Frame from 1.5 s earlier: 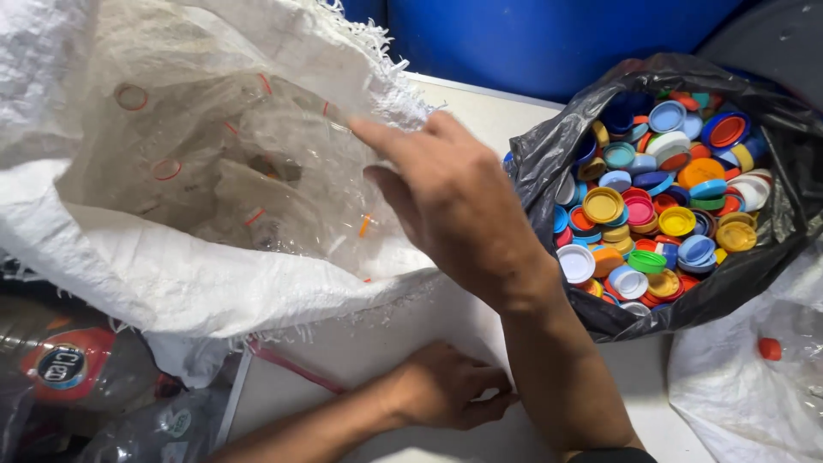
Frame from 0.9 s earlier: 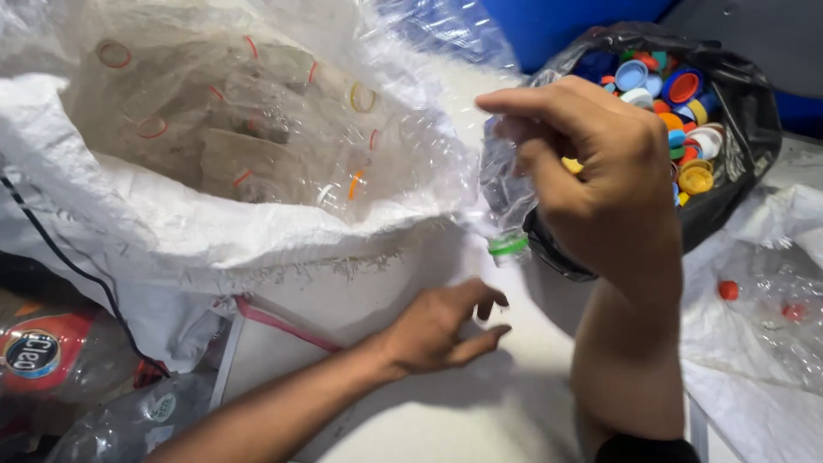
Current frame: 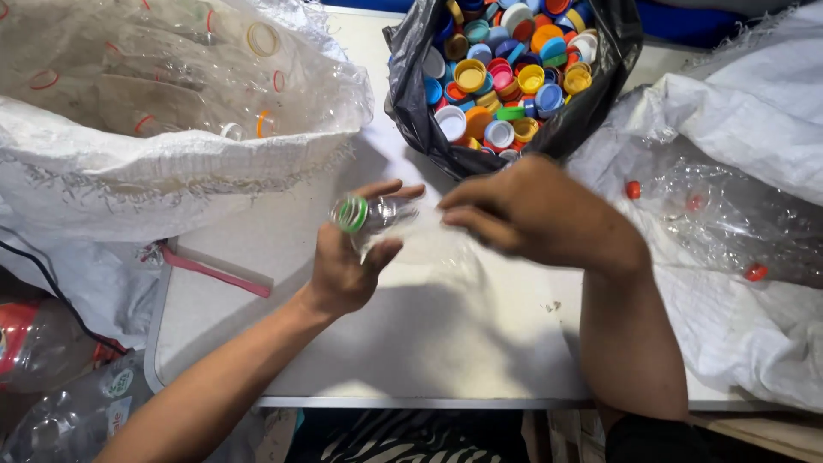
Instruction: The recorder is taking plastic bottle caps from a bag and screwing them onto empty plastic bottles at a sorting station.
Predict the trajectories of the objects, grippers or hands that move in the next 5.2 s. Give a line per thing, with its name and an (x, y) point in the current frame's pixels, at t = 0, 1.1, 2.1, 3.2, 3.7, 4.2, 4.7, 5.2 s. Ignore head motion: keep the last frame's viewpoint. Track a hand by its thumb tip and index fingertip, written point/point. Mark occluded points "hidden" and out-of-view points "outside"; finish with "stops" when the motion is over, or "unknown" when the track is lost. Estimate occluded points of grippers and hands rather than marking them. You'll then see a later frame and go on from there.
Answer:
clear bottle with green neck ring: (414, 237) (387, 225) (415, 158) (423, 155) (434, 169) (429, 193) (417, 224) (437, 216)
green bottle cap: (511, 113) (488, 127) (481, 106) (479, 123) (485, 152) (489, 141) (500, 143) (501, 148)
left hand: (399, 240)/(391, 180) (433, 217)/(426, 156) (459, 158)/(461, 93) (460, 168)/(460, 111) (472, 172)/(469, 119) (469, 185)/(467, 155) (475, 191)/(478, 174) (494, 198)/(484, 139)
right hand: (450, 225)/(450, 216) (480, 139)/(489, 90) (484, 123)/(482, 82) (485, 128)/(469, 99) (475, 122)/(497, 138) (490, 134)/(485, 114) (497, 146)/(484, 136) (509, 137)/(501, 128)

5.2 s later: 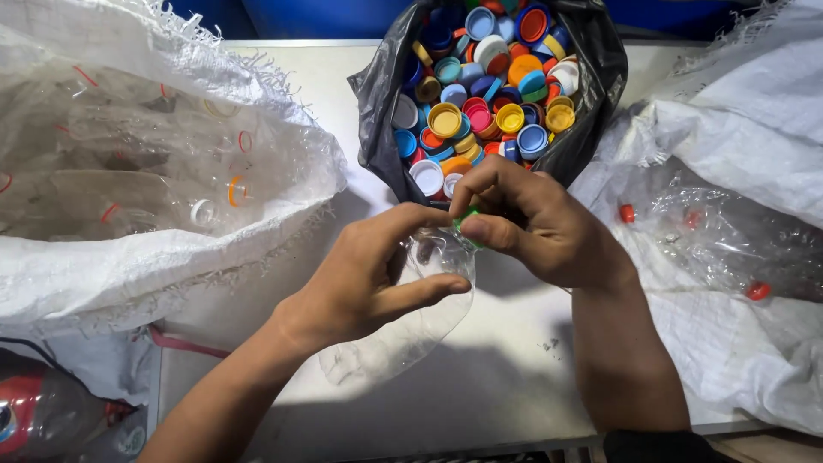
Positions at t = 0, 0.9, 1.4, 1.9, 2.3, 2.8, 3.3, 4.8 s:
clear bottle with green neck ring: (401, 311) (594, 340) (666, 231) hidden hidden hidden hidden hidden
green bottle cap: (468, 223) (571, 233) hidden hidden hidden hidden hidden hidden
small clear bottle with yellow neck ring: (210, 113) (210, 113) (210, 113) (210, 113) (210, 113) (208, 126) (207, 138) (380, 247)
left hand: (460, 289)/(447, 220) (449, 268)/(437, 206) (438, 324)/(441, 283) (420, 301)/(423, 252) (417, 302)/(420, 246) (411, 306)/(417, 256) (398, 309)/(399, 272) (389, 290)/(379, 227)
right hand: (469, 226)/(463, 211) (628, 360)/(637, 287) (684, 223)/(715, 206) unknown

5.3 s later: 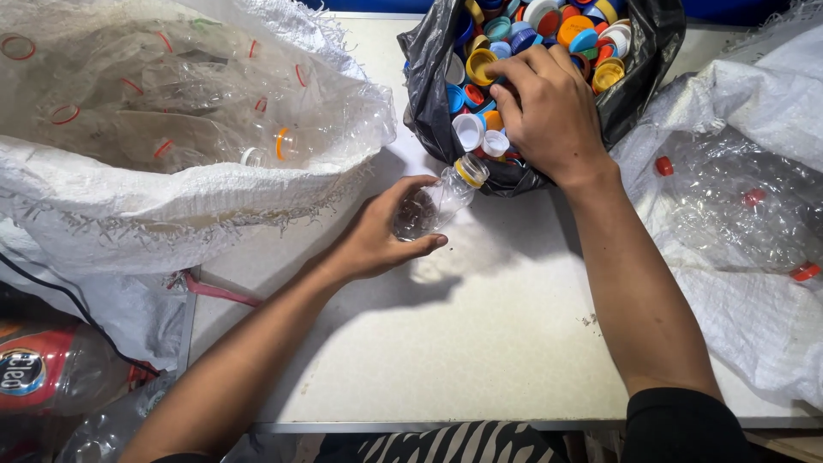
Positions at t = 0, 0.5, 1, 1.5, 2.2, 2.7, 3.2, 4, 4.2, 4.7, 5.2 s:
small clear bottle with yellow neck ring: (436, 203) (432, 198) (417, 183) stops
pink bottle cap: hidden hidden (494, 83) (474, 102) (441, 122) hidden hidden (437, 126) (439, 123) (452, 131) (447, 126)
left hand: (444, 244)/(438, 183) (442, 240)/(433, 180) (431, 222)/(414, 168) (429, 223)/(409, 162) (433, 224)/(414, 165) stops
right hand: (493, 89)/(491, 73) (512, 71)/(512, 51) (496, 84)/(496, 63) (470, 113)/(478, 96) (451, 135)/(447, 112) (459, 140)/(438, 114) (462, 148)/(431, 123) (452, 149)/(442, 125) (450, 151)/(443, 128) (455, 144)/(456, 128) (448, 139)/(454, 124)

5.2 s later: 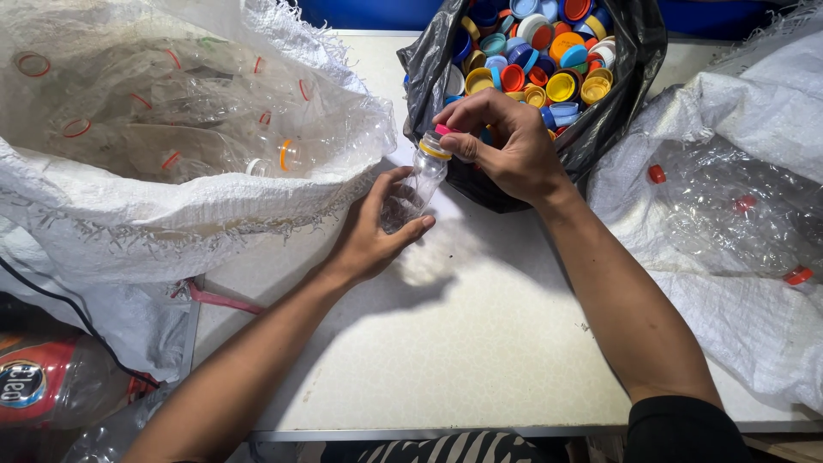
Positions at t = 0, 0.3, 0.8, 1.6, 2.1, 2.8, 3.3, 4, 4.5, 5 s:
small clear bottle with yellow neck ring: (414, 186) (418, 189) (421, 192) (421, 193) (422, 195) stops
left hand: (431, 222)/(413, 171) (433, 224)/(417, 173) (435, 229)/(421, 177) (434, 229)/(421, 178) (436, 232)/(422, 181) stops
right hand: (446, 143)/(452, 127) (447, 138)/(450, 124) (445, 142)/(448, 129) (441, 154)/(444, 133) (439, 152)/(443, 135) (436, 152)/(442, 136) stops

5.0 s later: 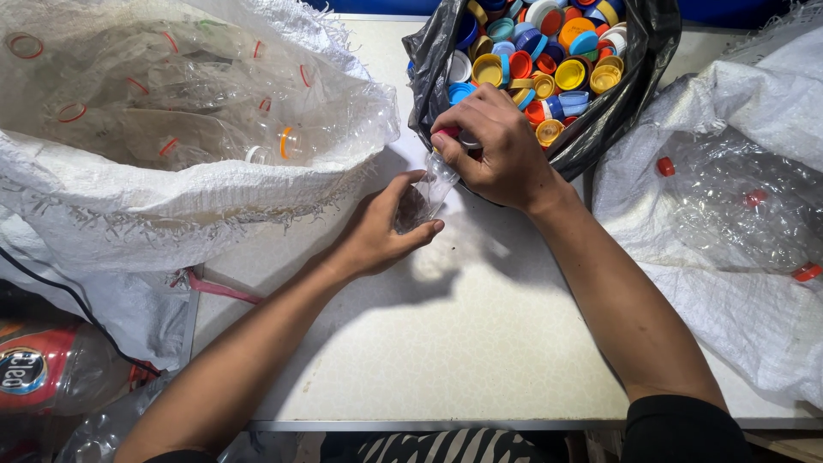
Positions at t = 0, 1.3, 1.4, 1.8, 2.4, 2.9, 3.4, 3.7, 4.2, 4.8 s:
small clear bottle with yellow neck ring: (427, 190) (424, 184) (424, 184) (423, 186) (421, 184) (562, 126) (762, 185) (744, 196) (730, 207) (730, 207)
pink bottle cap: (446, 132) (442, 141) (443, 141) (441, 143) (438, 138) (634, 42) hidden hidden hidden (716, 168)
left hand: (441, 227)/(426, 176) (437, 219)/(426, 178) (437, 220)/(425, 177) (435, 220)/(426, 178) (440, 226)/(423, 169) (435, 216)/(421, 159) (436, 208)/(425, 156) (438, 209)/(427, 157) (441, 216)/(443, 196) (445, 225)/(442, 219)
right hand: (437, 139)/(443, 131) (440, 136)/(450, 132) (441, 135)/(449, 132) (442, 138)/(444, 139) (436, 157)/(436, 120) (655, 40)/(657, 5) (762, 130)/(778, 104) (740, 154)/(750, 134) (683, 110)/(709, 73) (280, 98)/(259, 89)

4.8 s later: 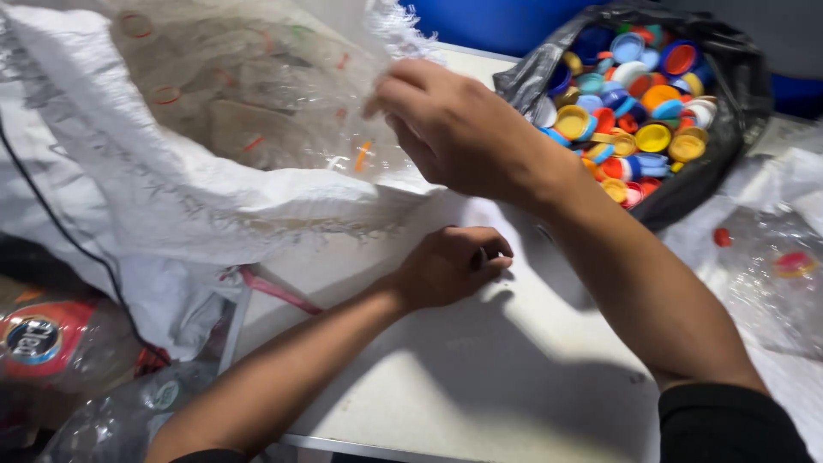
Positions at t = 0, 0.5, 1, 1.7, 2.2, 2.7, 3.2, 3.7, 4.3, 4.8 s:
clear bottle with bare neck: hidden (271, 144) (270, 73) (522, 169) (510, 235) (483, 232) (492, 243) (489, 244) (496, 242) (503, 243)
light blue bottle cap: hidden hidden hidden (654, 167) (654, 167) (617, 198) (652, 137) (638, 148) hidden hidden
left hand: (508, 265)/(502, 258) (501, 266)/(501, 257) (503, 252)/(502, 245) (497, 252)/(463, 177) (501, 258)/(505, 221) (477, 248)/(477, 231) (489, 243)/(478, 227) (478, 240)/(468, 234) (484, 239)/(473, 233) (493, 240)/(481, 234)
right hand: (395, 124)/(379, 114) (270, 173)/(230, 130) (277, 85)/(284, 80) (512, 175)/(524, 83) (585, 170)/(582, 142) (604, 178)/(607, 151) (632, 142)/(635, 124) (706, 127)/(699, 109) (729, 115)/(736, 94) (723, 126)/(723, 106)

